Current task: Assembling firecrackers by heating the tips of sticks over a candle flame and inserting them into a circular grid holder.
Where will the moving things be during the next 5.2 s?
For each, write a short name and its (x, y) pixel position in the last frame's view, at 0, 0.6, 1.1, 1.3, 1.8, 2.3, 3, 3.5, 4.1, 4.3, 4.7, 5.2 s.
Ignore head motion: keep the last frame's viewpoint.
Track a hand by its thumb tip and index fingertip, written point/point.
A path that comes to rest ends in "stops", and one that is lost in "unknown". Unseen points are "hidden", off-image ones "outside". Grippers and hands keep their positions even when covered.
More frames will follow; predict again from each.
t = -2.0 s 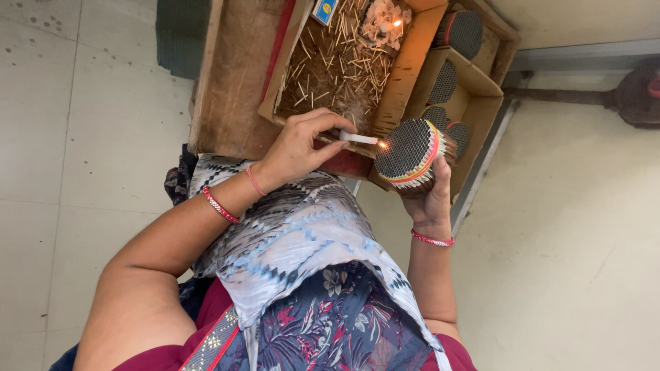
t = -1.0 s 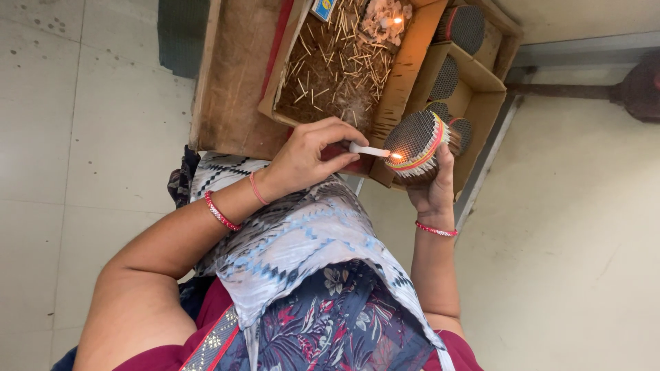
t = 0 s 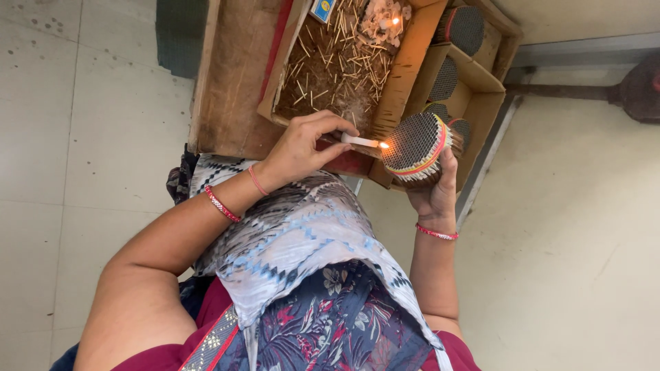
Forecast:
thin white lit candle: (361, 141) (364, 149) (365, 148) (362, 137) (364, 139) (369, 138) (371, 141) (377, 147) (380, 154) (379, 135) (365, 124) (365, 147)
round banded bundle of firecracker tubes: (417, 148) (422, 146) (423, 147) (418, 149) (418, 149) (412, 151) (411, 152) (411, 149) (415, 148) (406, 153) (404, 157) (421, 148)
left hand: (346, 148)/(352, 134) (349, 155)/(357, 141) (350, 154)/(358, 140) (347, 143)/(354, 128) (348, 145)/(357, 130) (352, 145)/(360, 129) (355, 148)/(363, 132) (362, 154)/(371, 139) (365, 162)/(374, 146) (363, 144)/(373, 127) (349, 130)/(358, 114) (352, 153)/(359, 139)
right hand: (452, 150)/(426, 130) (457, 147)/(431, 127) (460, 147)/(433, 127) (457, 151)/(427, 129) (459, 152)/(425, 131) (447, 152)/(419, 135) (440, 153)/(415, 136) (439, 150)/(414, 136) (440, 147)/(419, 134) (430, 153)/(410, 140) (431, 160)/(405, 142) (456, 151)/(431, 131)

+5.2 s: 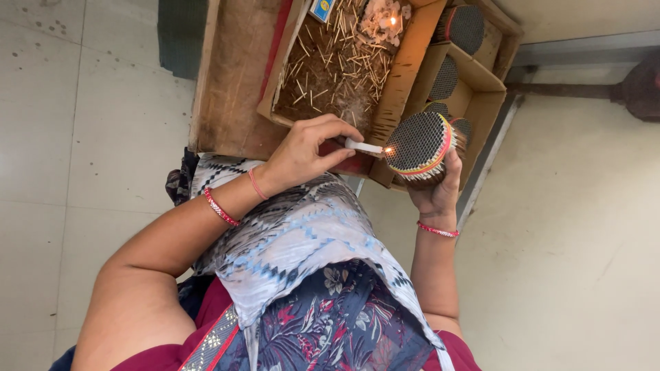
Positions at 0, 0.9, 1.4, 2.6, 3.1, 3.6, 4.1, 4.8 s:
thin white lit candle: (364, 146) (373, 93) (406, 79) (458, 54) (457, 67) (457, 83) (401, 58) (376, 117)
round banded bundle of firecracker tubes: (421, 147) (399, 157) (388, 130) (447, 115) (453, 130) (435, 153) (421, 135) (393, 152)
left hand: (351, 153)/(358, 139) (355, 110)/(355, 96) (370, 78)/(380, 63) (462, 92)/(468, 6) (496, 146)/(520, 38) (437, 35)/outside (380, 77)/(388, 65) (362, 122)/(364, 102)
right hand: (456, 150)/(431, 130) (442, 167)/(408, 140) (413, 145)/(389, 115) (465, 118)/(434, 76) (475, 141)/(455, 81) (472, 172)/(442, 97) (462, 144)/(430, 104) (421, 146)/(396, 132)

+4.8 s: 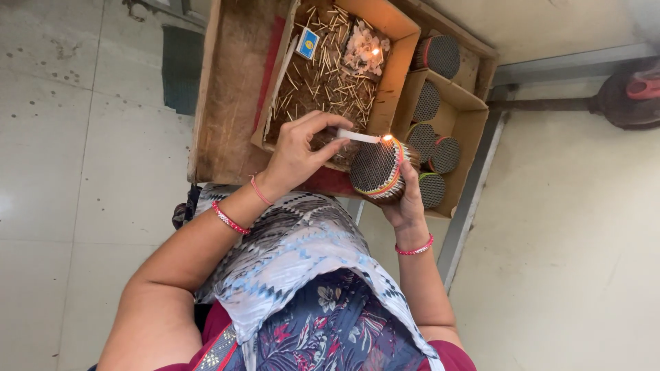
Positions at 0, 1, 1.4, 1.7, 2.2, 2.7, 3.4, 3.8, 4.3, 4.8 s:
thin white lit candle: (359, 137) (350, 136) (348, 139) (362, 151) (350, 143) (350, 139) (365, 162) (352, 149) (366, 164) (355, 155)
round banded bundle of firecracker tubes: (383, 169) (386, 171) (388, 169) (388, 167) (389, 170) (388, 170) (395, 166) (394, 170) (398, 166) (399, 166)
left hand: (346, 142)/(347, 124) (340, 142)/(341, 126) (338, 144)/(339, 129) (348, 156)/(351, 139) (340, 149)/(342, 135) (340, 145)/(341, 129) (354, 168)/(358, 152) (343, 154)/(345, 141) (353, 169)/(357, 153) (344, 160)/(347, 147)
right hand: (407, 162)/(384, 150) (411, 164)/(389, 152) (416, 162)/(394, 149) (415, 160)/(393, 150) (416, 163)/(394, 151) (416, 164)/(395, 151) (422, 160)/(399, 148) (421, 166)/(399, 151) (425, 160)/(403, 148) (427, 160)/(405, 147)

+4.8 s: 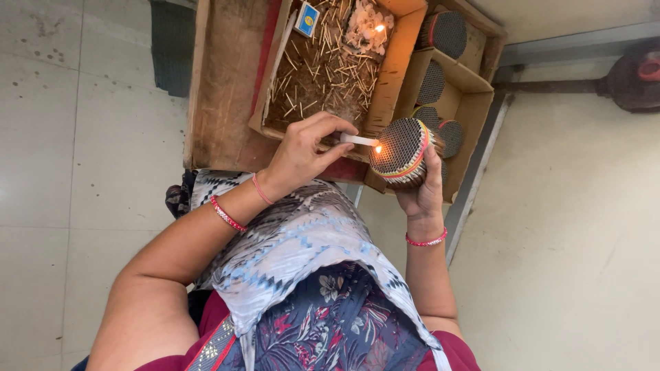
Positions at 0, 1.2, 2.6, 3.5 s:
left hand: (348, 146)/(351, 132) (354, 157)/(356, 143) (355, 151)/(361, 136) (351, 147)/(355, 131)
right hand: (433, 146)/(411, 132) (449, 143)/(426, 126) (437, 150)/(413, 135) (434, 153)/(409, 135)

